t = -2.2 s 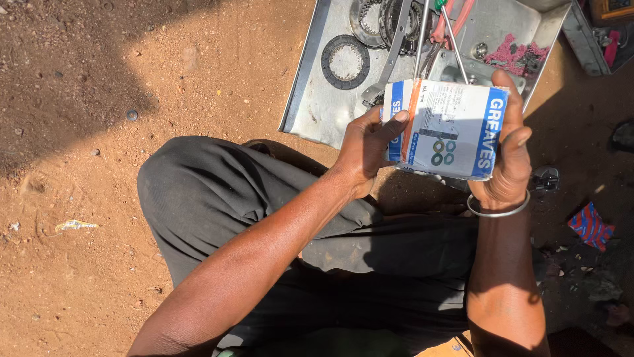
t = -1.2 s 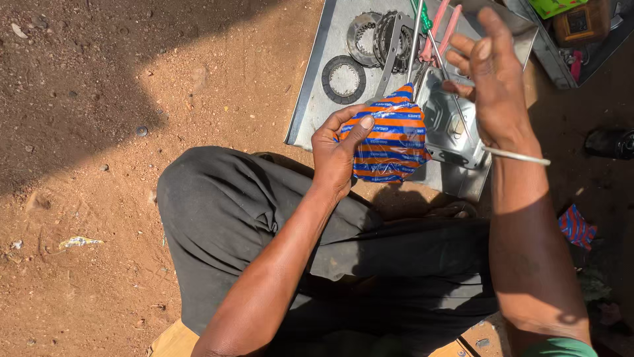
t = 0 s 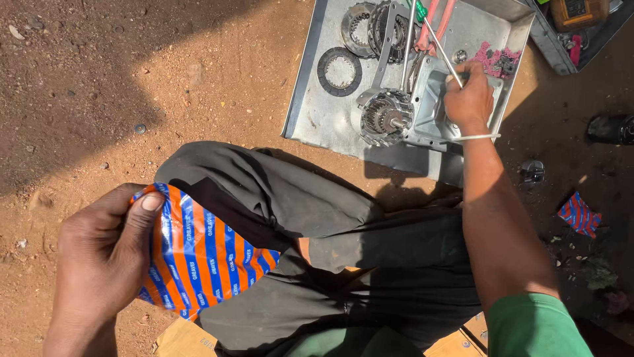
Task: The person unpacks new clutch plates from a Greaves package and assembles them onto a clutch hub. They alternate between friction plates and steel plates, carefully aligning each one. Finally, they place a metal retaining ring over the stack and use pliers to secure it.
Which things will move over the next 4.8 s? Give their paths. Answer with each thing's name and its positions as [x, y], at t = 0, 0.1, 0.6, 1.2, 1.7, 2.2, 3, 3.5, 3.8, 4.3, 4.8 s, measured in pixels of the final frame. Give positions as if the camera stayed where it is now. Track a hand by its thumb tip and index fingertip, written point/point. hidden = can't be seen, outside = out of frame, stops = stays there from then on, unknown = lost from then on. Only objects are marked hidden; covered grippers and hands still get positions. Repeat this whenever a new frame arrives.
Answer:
orange and blue striped plastic pouch: [201, 253] [212, 246] [240, 234] [246, 233] [243, 228] [371, 205] [333, 143] [376, 132] [345, 22] [362, 50] [350, 79]
long green-handled screwdriver: [441, 48] [460, 43] [367, 221] [313, 255] [516, 109] [527, 130] stops
stack of clutch plates: hidden hidden hidden hidden hidden hidden [347, 163] [436, 114] [480, 90] [450, 44] [357, 43]
left hand: [159, 191]/[167, 201] [176, 183]/[182, 191] [215, 172]/[213, 168] [229, 157]/[225, 163] [204, 169]/[210, 162] [362, 178]/[358, 188] [305, 67]/[302, 103] [341, 119]/[345, 113] outside [330, 49]/[322, 23] [313, 49]/[309, 33]
right hand: [454, 78]/[465, 70] [469, 71]/[468, 71] [483, 228]/[404, 250] [301, 279]/[309, 266] [524, 69]/[504, 87] [343, 265]/[373, 221] [345, 182]/[365, 170] [393, 159]/[389, 134] [513, 79]/[511, 74] [469, 46]/[473, 6] [364, 40]/[372, 14]

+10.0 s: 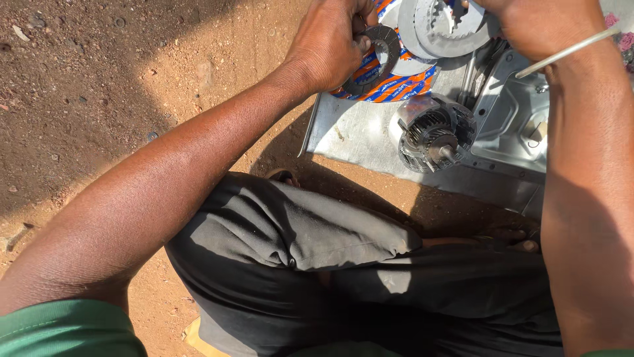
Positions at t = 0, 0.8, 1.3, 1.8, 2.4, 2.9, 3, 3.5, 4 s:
dark friction ring with inner teeth: [369, 60] [358, 73] [351, 79] stops
steel clutch plate: hidden [568, 111] [440, 171] [435, 138] [429, 140] [429, 140] [429, 139] stops
left hand: [366, 42]/[367, 29] [354, 70]/[354, 28] [407, 148]/[405, 148] [397, 151]/[390, 154] [392, 147]/[398, 109] [400, 148]/[409, 114] [399, 146]/[409, 116] [396, 146]/[406, 116] [397, 146]/[399, 127]

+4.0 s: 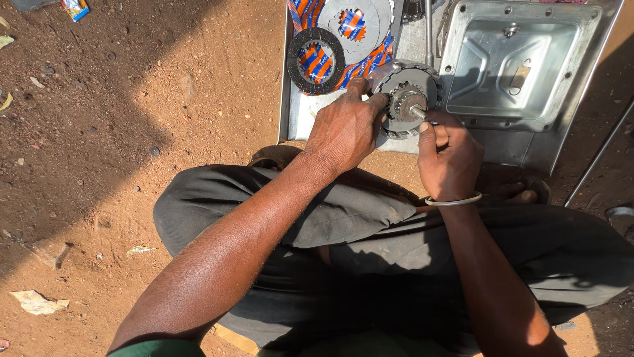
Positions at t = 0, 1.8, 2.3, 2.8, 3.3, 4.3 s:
dark friction plate with outer tabs: hidden hidden hidden [397, 66] [403, 96] [405, 98]
right hand: [425, 126]/[430, 121] [431, 122]/[431, 119] [438, 115]/[439, 115] [454, 126]/[453, 108] [423, 117]/[425, 114] [430, 107]/[438, 109]

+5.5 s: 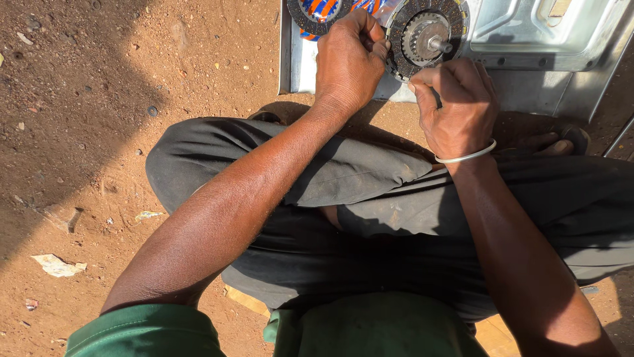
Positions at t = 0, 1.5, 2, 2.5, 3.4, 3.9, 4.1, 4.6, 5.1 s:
steel clutch plate: outside outside outside outside [416, 52] stops
left hand: [384, 44]/[376, 43] [403, 47]/[380, 17] [392, 5]/outside outside [383, 37]/[372, 41] [384, 37]/[372, 20] [387, 40]/[375, 15] outside/[367, 6] [392, 41]/[381, 9]

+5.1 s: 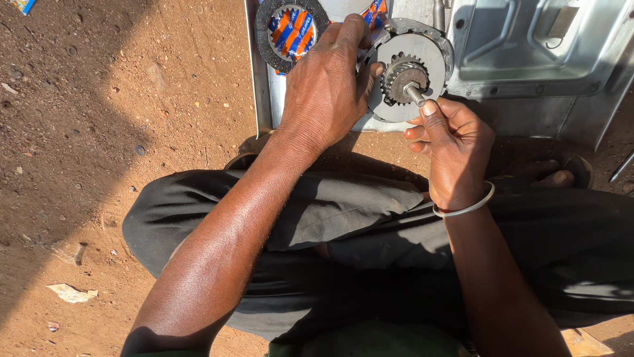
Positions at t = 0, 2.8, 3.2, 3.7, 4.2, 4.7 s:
left hand: [377, 67]/[361, 37] [424, 33]/outside outside [384, 46]/[378, 56] [370, 54]/[362, 63] [369, 55]/[358, 63]

